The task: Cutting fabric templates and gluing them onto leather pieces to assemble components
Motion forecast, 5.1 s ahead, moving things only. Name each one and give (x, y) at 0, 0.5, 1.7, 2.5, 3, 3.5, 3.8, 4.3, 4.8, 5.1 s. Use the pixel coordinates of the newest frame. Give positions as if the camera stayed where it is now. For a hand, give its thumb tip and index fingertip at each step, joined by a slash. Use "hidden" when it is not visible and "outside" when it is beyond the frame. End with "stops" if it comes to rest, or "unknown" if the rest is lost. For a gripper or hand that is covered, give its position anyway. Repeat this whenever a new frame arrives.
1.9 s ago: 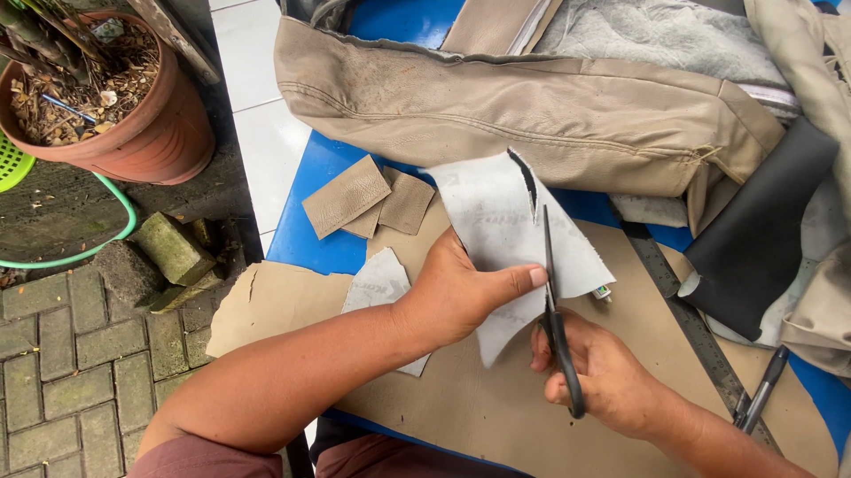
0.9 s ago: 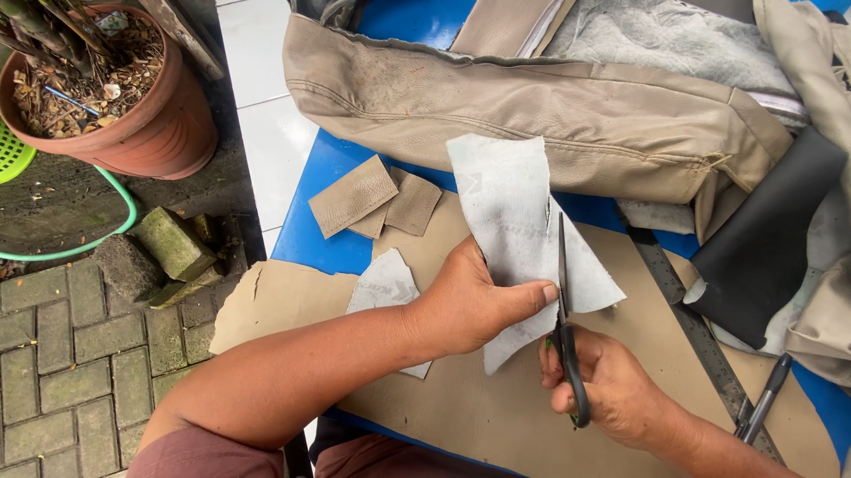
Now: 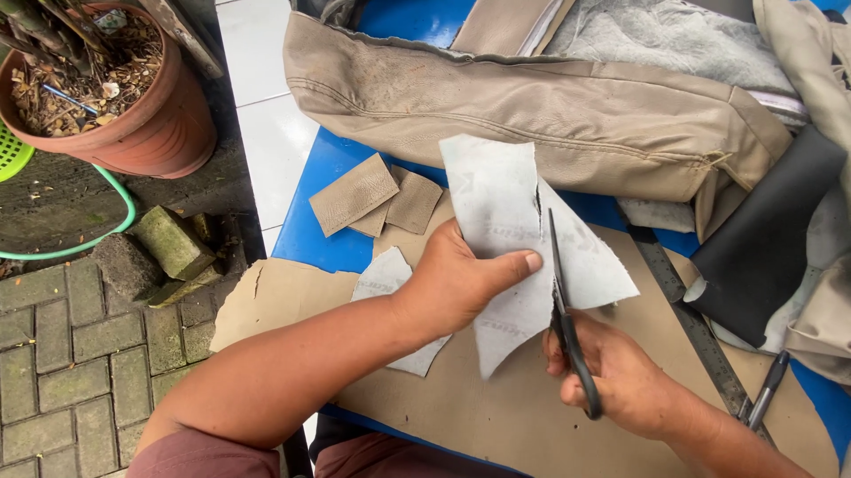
black-handled scissors: (564, 320) (560, 322) (567, 336) (568, 331) (569, 324) (580, 345) (580, 344) (575, 294) (568, 326) (579, 333)
white-backed leather strip: (503, 236) (502, 227) (512, 231) (519, 237) (514, 236) (497, 238) (496, 243) (520, 276) (491, 240) (499, 256)
black leather piece with white backing: (590, 259) (586, 256) (594, 281) (599, 280) (596, 262) (579, 303) hidden hidden hidden hidden
left hand: (537, 257)/(533, 241) (539, 265)/(534, 256) (550, 277)/(543, 259) (549, 284)/(535, 271) (550, 280)/(540, 271) (533, 273)/(495, 172) (532, 285)/(558, 264) (554, 316)/(572, 292) (510, 278)/(543, 271) (552, 298)/(552, 310)
right hand: (557, 383)/(556, 362) (546, 381)/(564, 374) (552, 408)/(546, 373) (565, 401)/(558, 384) (566, 387)/(562, 382) (624, 417)/(589, 415) (621, 414)/(583, 414) (631, 421)/(533, 339) (610, 387)/(569, 394) (645, 412)/(571, 397)

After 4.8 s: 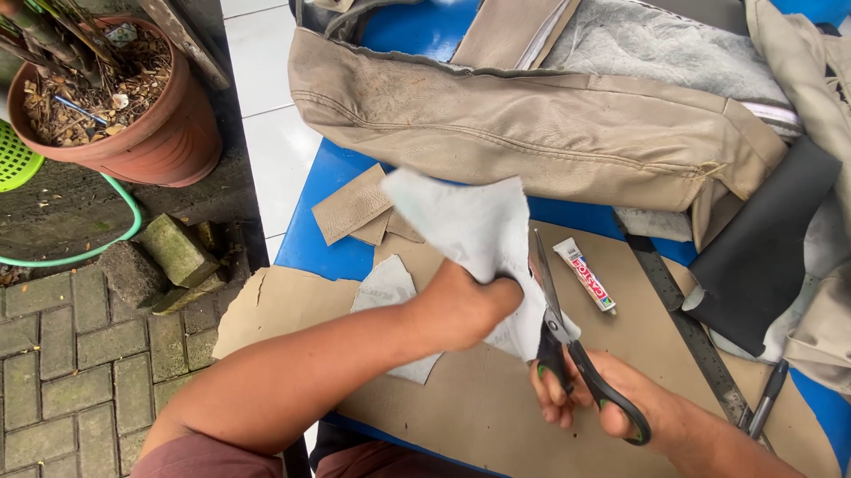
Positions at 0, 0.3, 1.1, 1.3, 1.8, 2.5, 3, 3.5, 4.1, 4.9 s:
black-handled scissors: (564, 335) (575, 341) (584, 355) (588, 363) (587, 369) (575, 358) (557, 369) (562, 363) (557, 361) (668, 304)
white-backed leather strip: (488, 250) (494, 265) (506, 285) (506, 290) (502, 279) (509, 293) (497, 325) (493, 298) (497, 284) (481, 258)
black leather piece with white backing: hidden hidden hidden hidden (607, 357) (600, 354) (579, 368) (585, 351) (584, 347) (549, 222)
left hand: (507, 286)/(539, 280) (546, 307)/(547, 318) (551, 325)/(543, 314) (552, 327)/(534, 327) (550, 321)/(544, 308) (549, 336)/(553, 325) (536, 354)/(536, 345) (540, 339)/(525, 326) (537, 324)/(531, 333) (488, 225)/(503, 204)
right hand: (605, 396)/(566, 403) (638, 420)/(568, 406) (628, 407)/(567, 427) (635, 420)/(578, 436) (633, 427)/(561, 433) (659, 447)/(581, 425) (607, 453)/(563, 434) (590, 449)/(576, 444) (607, 454)/(576, 438) (644, 395)/(604, 364)

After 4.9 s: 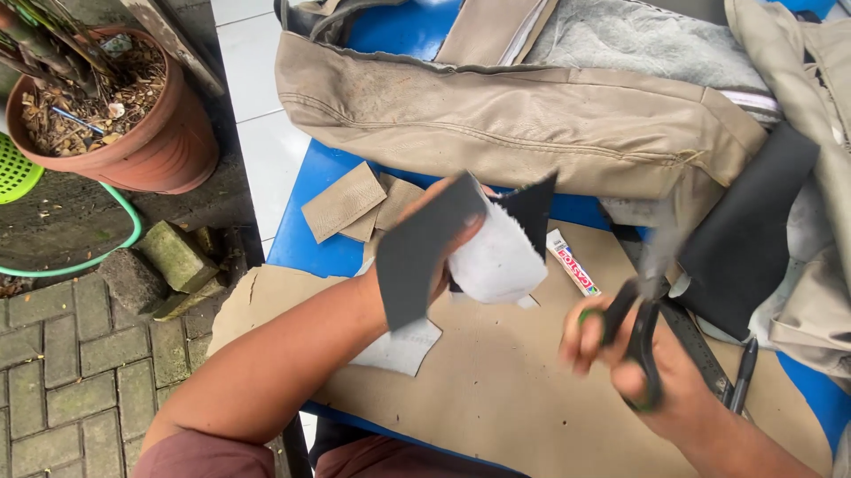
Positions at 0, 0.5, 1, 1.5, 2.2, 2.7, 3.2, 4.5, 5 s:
black-handled scissors: (649, 289) (724, 268) (627, 269) (626, 298) (586, 335) (567, 338) (560, 364) (553, 333) (562, 348)
white-backed leather strip: (468, 250) (547, 274) (587, 284) (562, 313) (469, 211) (516, 274) (483, 329) (495, 298) (507, 292)
black leather piece with white backing: (531, 212) (546, 348) (575, 279) stops
left hand: (473, 217)/(489, 197) (513, 253)/(524, 250) (531, 257)/(531, 269) (539, 318)/(519, 319) (470, 200)/(465, 202) (517, 278)/(491, 284) (489, 342)/(521, 296) (500, 305)/(528, 268) (530, 326)/(539, 299)
right hand: (626, 378)/(591, 351) (631, 309)/(660, 267) (687, 311)/(664, 261) (664, 321)/(642, 275) (587, 405)/(580, 395) (574, 418)/(582, 403) (593, 449)/(587, 437) (602, 404)/(569, 404) (639, 413)/(573, 424)

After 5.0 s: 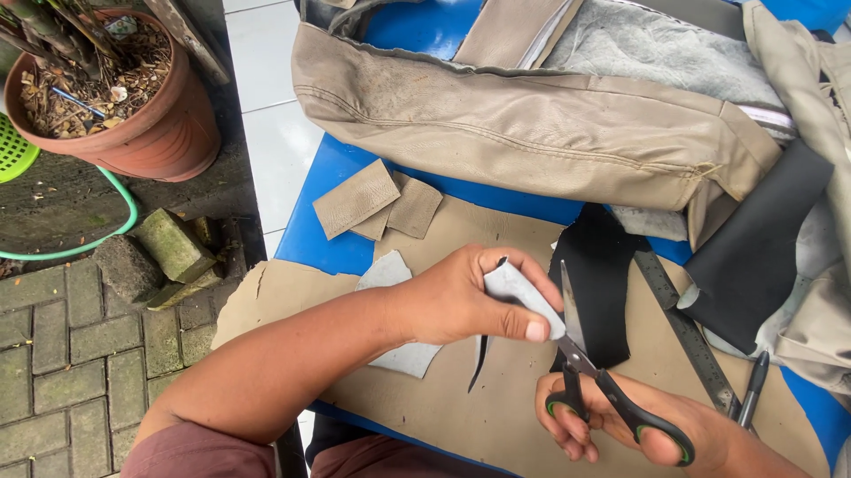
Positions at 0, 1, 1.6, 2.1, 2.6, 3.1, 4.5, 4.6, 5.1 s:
black-handled scissors: (577, 356) (570, 369) (569, 348) (559, 367) (563, 375) (570, 342) (576, 350) (572, 344) (563, 360)
white-backed leather strip: (521, 297) (518, 304) (516, 290) (516, 311) (518, 322) (522, 301) (525, 307) (520, 305) (522, 313)
left hand: (544, 333)/(553, 305) (541, 354)/(588, 249) (531, 317)/(536, 302) (530, 344)/(537, 326) (534, 359)/(542, 343) (532, 311)/(540, 287) (547, 320)/(545, 305) (541, 312)/(546, 305) (533, 326)/(535, 322)
right hand: (661, 426)/(583, 432) (640, 444)/(585, 443) (631, 431)/(579, 419) (621, 448)/(569, 434) (621, 456)/(554, 442) (609, 423)/(584, 416) (627, 425)/(582, 412) (628, 425)/(580, 411) (600, 443)/(584, 427)

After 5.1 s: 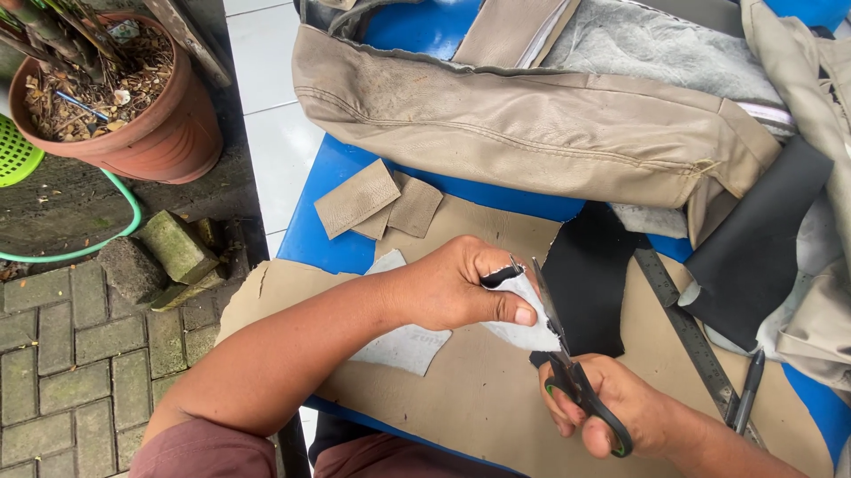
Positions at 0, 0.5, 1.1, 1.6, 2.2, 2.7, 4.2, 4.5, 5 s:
black-handled scissors: (562, 355) (563, 351) (576, 349) (572, 340) (566, 341) (565, 335) (569, 335) (581, 339) (571, 341)
white-backed leather strip: (521, 308) (517, 312) (512, 280) (524, 306) (524, 310) (521, 295) (511, 266) (535, 318) (529, 326)
left hand: (532, 321)/(534, 317) (532, 321)/(538, 314) (519, 266)/(536, 256) (535, 292)/(551, 291) (536, 296)/(524, 307) (535, 278)/(525, 275) (518, 237)/(532, 240) (537, 298)/(550, 301) (546, 310)/(539, 315)
right hand: (599, 436)/(584, 422) (592, 430)/(584, 420) (642, 428)/(576, 426) (621, 427)/(579, 407) (600, 432)/(577, 414) (572, 402)/(567, 402) (629, 421)/(555, 407) (628, 417)/(570, 409) (627, 431)/(567, 412)

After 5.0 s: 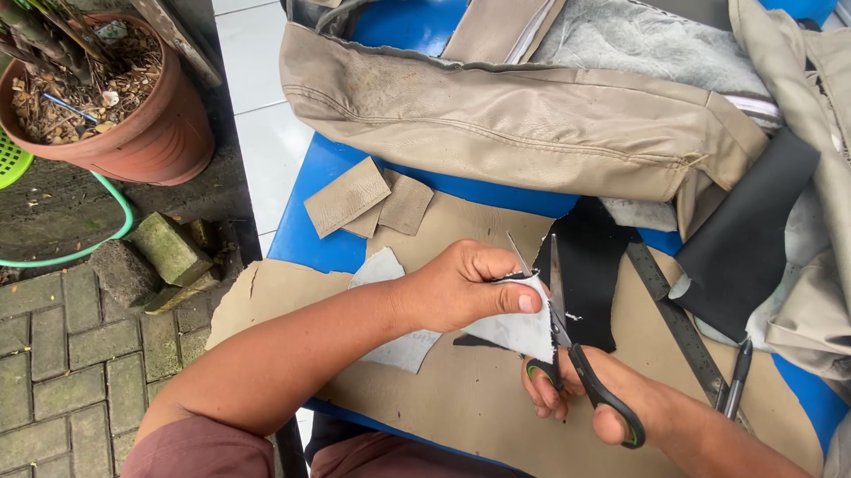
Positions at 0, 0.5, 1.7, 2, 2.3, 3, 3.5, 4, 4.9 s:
black-handled scissors: (560, 333) (557, 343) (563, 324) (566, 333) (559, 339) (553, 338) (556, 338) (560, 339) (606, 302)
white-backed leather strip: (519, 320) (513, 331) (523, 308) (517, 320) (511, 323) (499, 326) (504, 326) (507, 332) (514, 314)
left hand: (534, 303)/(528, 309) (534, 316)/(525, 319) (519, 259)/(513, 272) (538, 293)/(528, 299) (534, 294)/(515, 303) (524, 300)/(489, 299) (527, 303)/(508, 308) (535, 303)/(528, 307) (534, 285)/(540, 284)
right hand: (614, 421)/(557, 405) (600, 430)/(562, 418) (613, 405)/(549, 398) (613, 414)/(551, 402) (591, 420)/(568, 412) (588, 417)/(579, 429) (590, 419)/(571, 427) (612, 426)/(553, 415) (617, 400)/(581, 397)

